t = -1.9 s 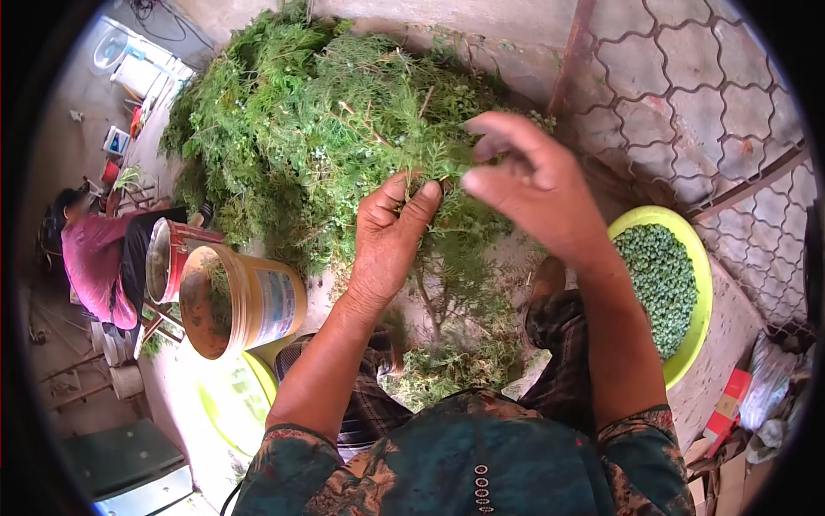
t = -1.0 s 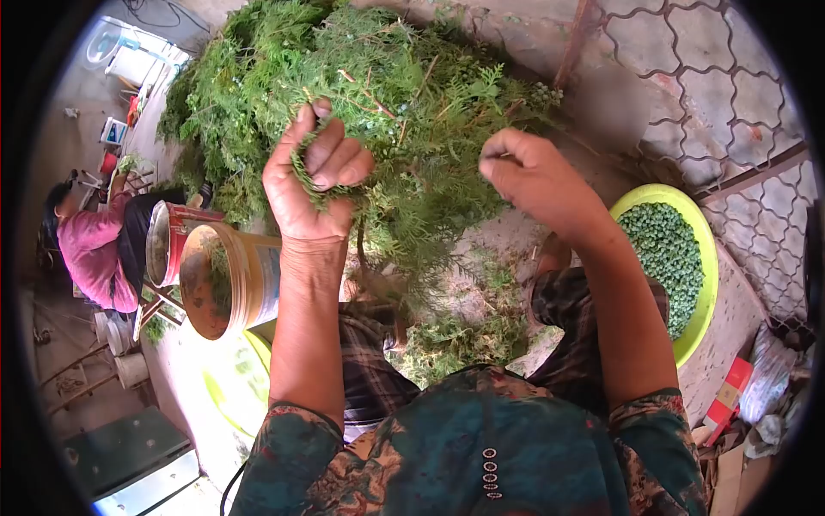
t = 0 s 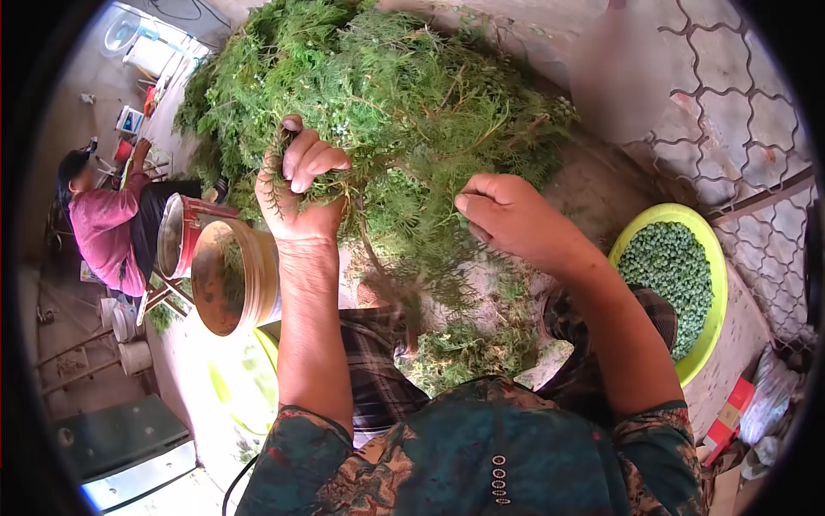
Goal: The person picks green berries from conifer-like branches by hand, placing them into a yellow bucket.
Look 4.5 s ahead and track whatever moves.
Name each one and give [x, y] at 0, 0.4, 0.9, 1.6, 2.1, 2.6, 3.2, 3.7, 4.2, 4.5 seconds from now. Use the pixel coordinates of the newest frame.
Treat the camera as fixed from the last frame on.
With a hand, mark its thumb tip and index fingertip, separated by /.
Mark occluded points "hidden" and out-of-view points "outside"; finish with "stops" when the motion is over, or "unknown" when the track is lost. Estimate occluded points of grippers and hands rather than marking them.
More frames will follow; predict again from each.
large forked conifer branch: [412, 219] [420, 225] [413, 209] [467, 232] [482, 234] [478, 233] [481, 205] [440, 143] [440, 84] [412, 57]
left hand: [279, 137]/[284, 124] [298, 130]/[313, 122] [280, 132]/[292, 130] [507, 205]/[495, 184] [496, 221]/[493, 224] [474, 213]/[469, 212] [468, 189]/[461, 176] [260, 163]/[312, 108] [250, 154]/[279, 148] [436, 157]/[413, 130]
right hand: [462, 200]/[468, 210] [480, 191]/[473, 194] [515, 176]/[508, 161] [496, 184]/[488, 171] [564, 113]/[540, 130] [640, 100]/[636, 114] [518, 252]/[532, 238] [519, 196]/[526, 164] [531, 176]/[546, 140] [503, 178]/[525, 146]

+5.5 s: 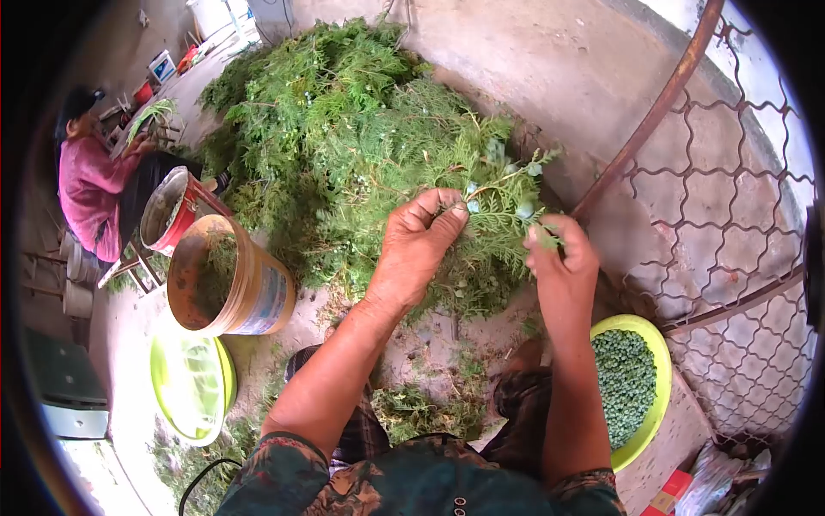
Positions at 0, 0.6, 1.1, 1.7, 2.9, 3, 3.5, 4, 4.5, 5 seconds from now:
large forked conifer branch: [477, 213] [468, 228] [482, 234] [471, 234] [486, 255] [479, 257] [462, 251] [457, 234] [457, 231] [473, 216]
left hand: [464, 209]/[471, 205] [471, 228]/[475, 238] [484, 230]/[486, 243] [462, 208]/[462, 212] [480, 262]/[476, 250] [473, 252]/[467, 238] [440, 209]/[431, 206] [494, 308]/[501, 296] [408, 208]/[417, 204] [446, 194]/[450, 176]
right hand: [533, 231]/[534, 227] [493, 234]/[481, 228] [490, 255]/[491, 235] [530, 256]/[511, 247] [538, 239]/[521, 249] [578, 233]/[573, 237] [644, 308]/[647, 300] [483, 250]/[468, 239] [479, 246]/[473, 237] [479, 252]/[476, 242]

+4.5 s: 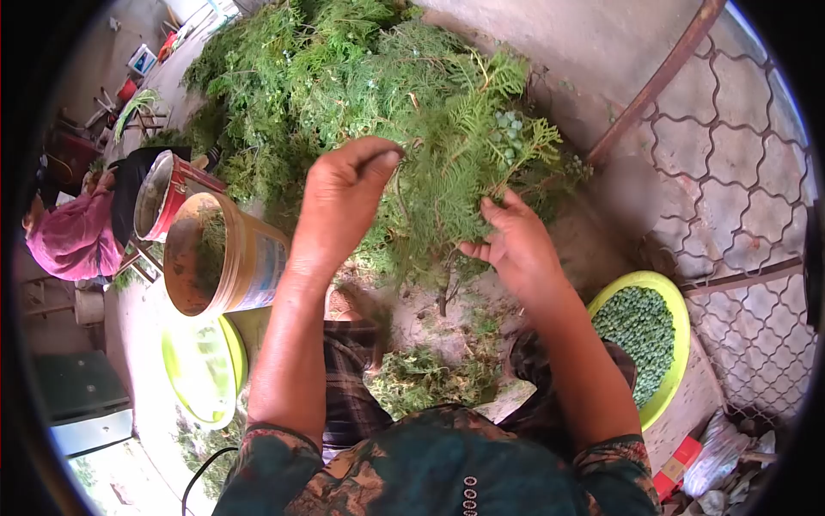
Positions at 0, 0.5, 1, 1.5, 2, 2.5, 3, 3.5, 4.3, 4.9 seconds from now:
large forked conifer branch: [458, 181] [475, 162] [478, 146] [468, 218] [466, 204] [491, 220] [506, 228] [515, 253] [509, 277] [511, 307]
left hand: [393, 158]/[404, 152] [441, 139]/[444, 117] [420, 120]/[428, 118] [449, 177]/[447, 160] [462, 234]/[498, 213] [489, 232]/[512, 216] [503, 219]/[512, 202] [515, 223]/[519, 199] [539, 282]/[534, 282] [521, 225]/[529, 227]
right hand: [485, 198]/[478, 187] [485, 205]/[481, 193] [425, 242]/[423, 232] [658, 275]/[604, 265] [532, 198]/[514, 167] [536, 199]/[536, 194] [700, 212]/[696, 203] [676, 304]/[679, 290] [582, 269]/[586, 253] [589, 291]/[587, 279]

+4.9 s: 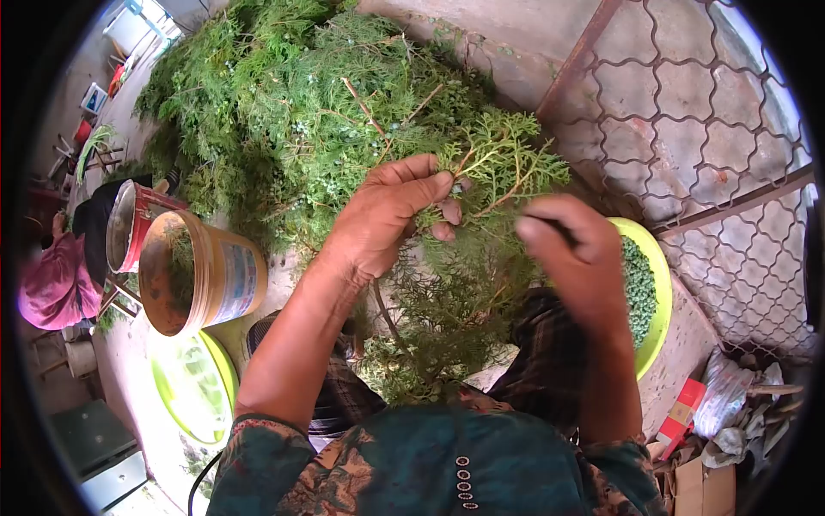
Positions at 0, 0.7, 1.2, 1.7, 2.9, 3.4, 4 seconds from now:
large forked conifer branch: [458, 252] [397, 215] [310, 187] [372, 106] hidden hidden hidden
left hand: [451, 169]/[462, 172] [282, 121]/[286, 112] [290, 141]/[304, 131] [260, 116]/[315, 107] [133, 304]/[123, 256] [737, 359]/[801, 206] unknown
right hand: [535, 222]/[532, 212] [638, 197]/[631, 187] [394, 226]/[414, 189] [445, 148]/[455, 155] [592, 158]/[581, 130] unknown

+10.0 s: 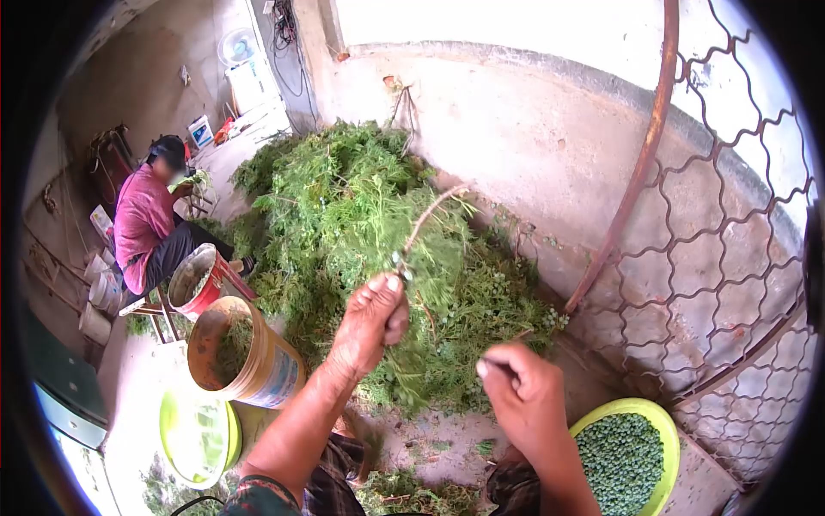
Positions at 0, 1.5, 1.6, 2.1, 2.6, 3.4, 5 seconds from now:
small conifer sprig with berries: [419, 277] [439, 319] [438, 321] [443, 337] [437, 346] [448, 359] [477, 347]
left hand: [398, 278]/[399, 299] [407, 336]/[418, 313] [407, 339]/[419, 316] [419, 364]/[434, 342] [419, 368]/[431, 347] [424, 376]/[436, 356] [411, 360]/[424, 345]
right hand: [478, 378]/[481, 368] [501, 348]/[481, 349] [484, 350]/[468, 357] [456, 349]/[464, 339] [440, 361]/[446, 350] [467, 371]/[467, 347] [587, 319]/[589, 318]

